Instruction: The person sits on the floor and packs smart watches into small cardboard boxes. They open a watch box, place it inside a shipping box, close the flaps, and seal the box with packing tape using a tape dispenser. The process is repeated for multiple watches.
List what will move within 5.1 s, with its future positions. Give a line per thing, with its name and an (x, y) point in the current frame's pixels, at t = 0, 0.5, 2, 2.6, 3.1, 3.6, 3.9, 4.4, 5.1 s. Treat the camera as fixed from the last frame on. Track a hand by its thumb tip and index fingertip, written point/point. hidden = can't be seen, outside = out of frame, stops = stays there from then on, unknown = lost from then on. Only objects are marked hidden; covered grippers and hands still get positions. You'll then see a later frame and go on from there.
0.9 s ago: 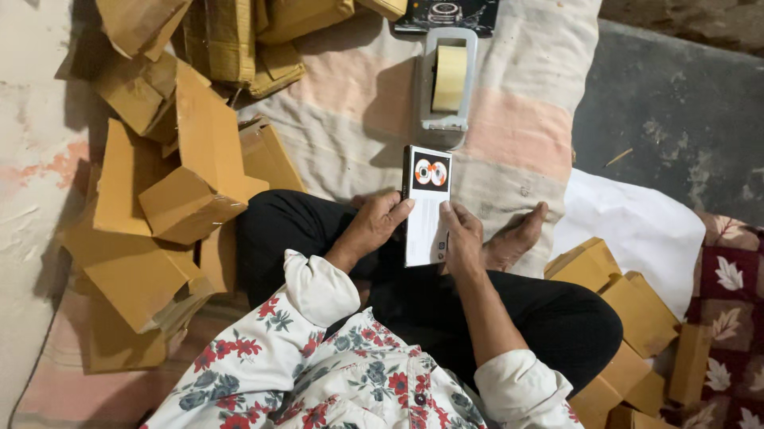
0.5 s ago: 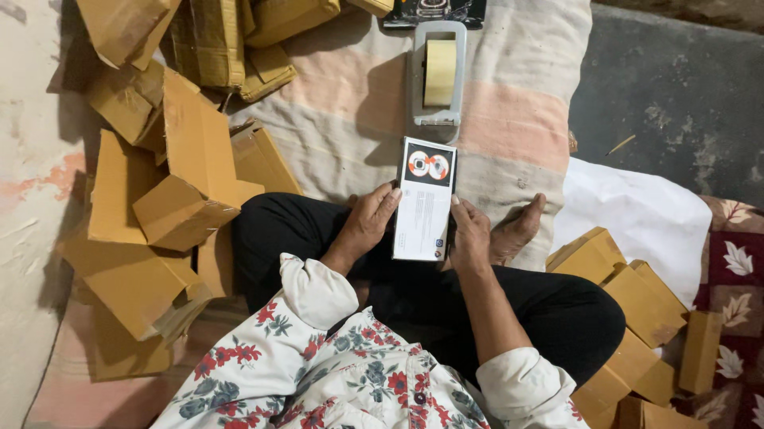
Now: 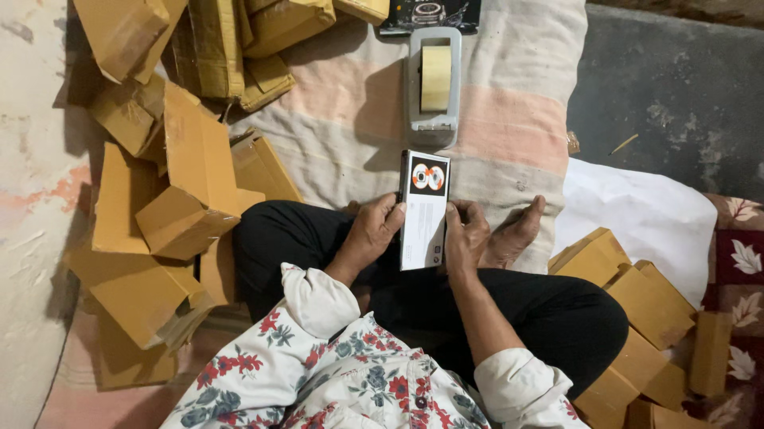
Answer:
black watch box lid: (406, 205) (414, 200) (380, 165) (365, 166) (359, 169) stops
white box tray with smart watch: (426, 211) (426, 206) (431, 195) (473, 178) (465, 179) (453, 177) (454, 180) (462, 184) (453, 176)
left hand: (405, 205)/(401, 212) (424, 208)/(415, 203) (394, 167)/(364, 149) (386, 163)/(352, 147) (413, 187)/(412, 190) (400, 174)/(406, 171) (403, 176)/(409, 170) (407, 181)/(413, 175) (402, 177)/(406, 171)
right hand: (451, 204)/(452, 202) (420, 221)/(435, 188) (449, 209)/(443, 200) (475, 204)/(474, 194) (462, 204)/(460, 191) (470, 202)/(465, 202) (478, 204)/(493, 194) (394, 227)/(416, 182) (420, 211)/(475, 178)

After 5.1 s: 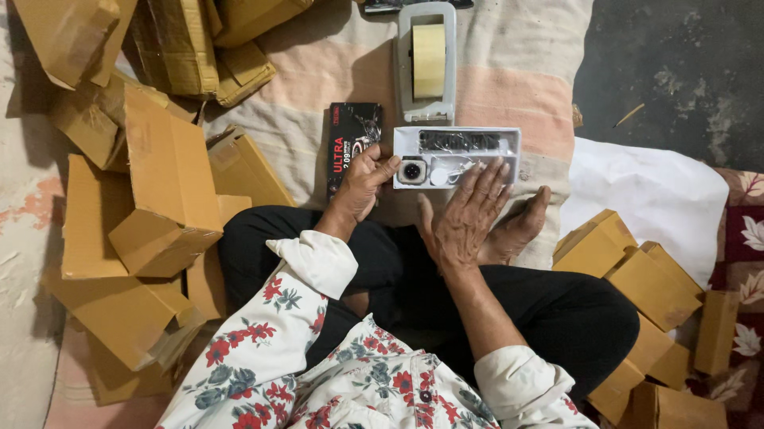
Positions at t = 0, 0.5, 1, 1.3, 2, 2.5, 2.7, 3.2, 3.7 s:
white box tray with smart watch: (456, 158) (471, 188) (462, 173) (449, 161) (431, 156) (439, 210) (435, 204) (422, 145) (451, 164)
left hand: (399, 160)/(403, 152) (416, 183)/(420, 174) (407, 173)/(412, 166) (392, 158)/(398, 149) (403, 163)/(392, 138) (417, 189)/(423, 169) (411, 182)/(417, 164) (383, 153)/(385, 135) (412, 185)/(415, 166)
right hand: (420, 197)/(480, 161) (392, 214)/(436, 156) (418, 206)/(490, 147) (454, 196)/(515, 151) (453, 192)/(465, 176) (391, 219)/(419, 162) (393, 223)/(412, 163) (464, 193)/(475, 193) (464, 199)/(471, 184)

